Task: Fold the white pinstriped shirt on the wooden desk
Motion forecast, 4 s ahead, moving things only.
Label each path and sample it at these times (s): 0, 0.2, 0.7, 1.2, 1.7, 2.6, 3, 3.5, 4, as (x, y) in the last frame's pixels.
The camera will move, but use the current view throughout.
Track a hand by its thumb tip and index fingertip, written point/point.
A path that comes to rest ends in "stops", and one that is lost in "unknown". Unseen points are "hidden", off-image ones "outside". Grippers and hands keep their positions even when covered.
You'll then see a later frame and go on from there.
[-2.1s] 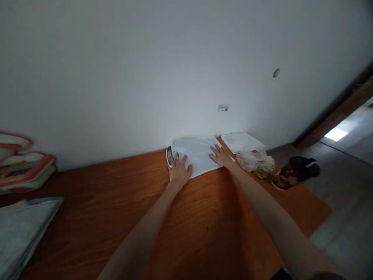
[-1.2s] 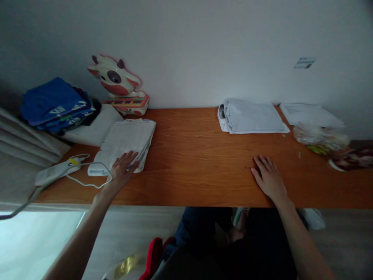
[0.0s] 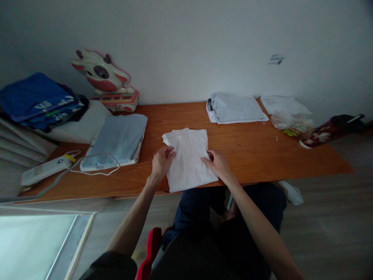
white pinstriped shirt: (189, 159) (188, 159) (190, 186) (193, 184) (195, 180) (201, 175) (208, 174) (207, 162) (206, 164)
left hand: (174, 153)/(173, 151) (171, 149)/(169, 149) (175, 190)/(177, 185) (185, 169)/(185, 166) (161, 178)/(160, 167) (136, 169)/(125, 161) (179, 171)/(177, 157) (157, 168)/(167, 162) (144, 152)/(139, 147)
right hand: (204, 158)/(206, 154) (204, 155)/(205, 155) (218, 198)/(215, 205) (196, 176)/(196, 165) (235, 171)/(235, 162) (272, 146)/(280, 138) (232, 162)/(232, 150) (271, 164)/(271, 149) (233, 144)/(230, 134)

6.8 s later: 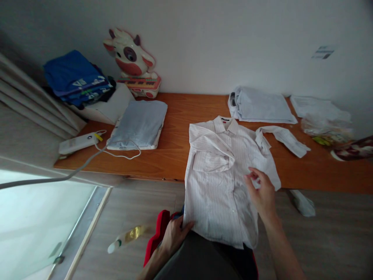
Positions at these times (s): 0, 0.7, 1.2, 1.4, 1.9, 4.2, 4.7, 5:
right hand: (247, 177)/(250, 170) (240, 187)/(224, 182) (259, 216)/(236, 206) (245, 224)/(228, 212) (265, 223)/(258, 205) (274, 173)/(261, 173) (259, 186)/(264, 180) (269, 191)/(268, 189)

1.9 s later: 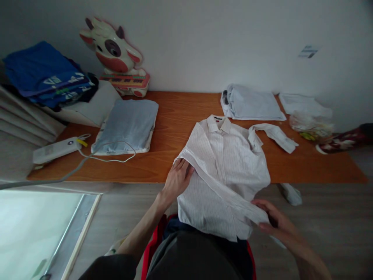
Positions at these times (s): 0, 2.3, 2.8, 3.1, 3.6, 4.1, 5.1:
right hand: (261, 221)/(253, 203) (267, 170)/(255, 171) (253, 184)/(258, 177) (262, 188)/(261, 185) (253, 218)/(253, 210) (279, 215)/(271, 197) (280, 184)/(294, 169)

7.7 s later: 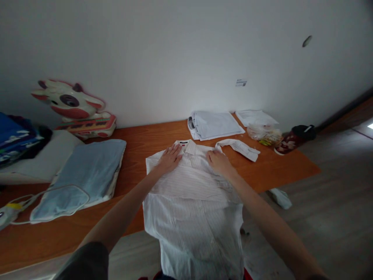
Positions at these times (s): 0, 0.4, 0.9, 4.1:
left hand: (181, 157)/(182, 147) (178, 158)/(177, 146) (169, 170)/(166, 156) (204, 163)/(207, 159)
right hand: (207, 156)/(208, 156) (206, 158)/(208, 149) (231, 183)/(234, 173) unknown

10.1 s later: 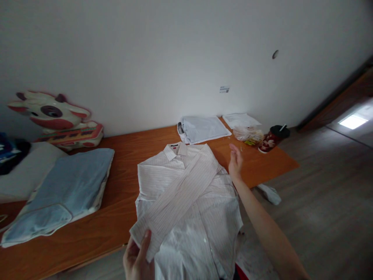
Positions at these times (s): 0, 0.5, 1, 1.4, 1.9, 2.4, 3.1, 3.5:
white pinstriped shirt: (188, 208) (188, 207) (188, 210) (188, 208) (189, 208) (189, 209) (187, 213) (183, 217)
left hand: (150, 229)/(147, 224) (249, 263)/(259, 236) (214, 203)/(221, 195) (216, 189)/(220, 178) (202, 194)/(208, 180) (205, 196)/(207, 193) (168, 208)/(170, 208) (172, 219)/(173, 218)
right hand: (232, 153)/(229, 148) (248, 239)/(248, 223) (263, 243)/(256, 242) (256, 241)/(252, 235) (243, 231)/(239, 223) (245, 231)/(241, 227) (234, 229)/(237, 221) (192, 205)/(193, 196)

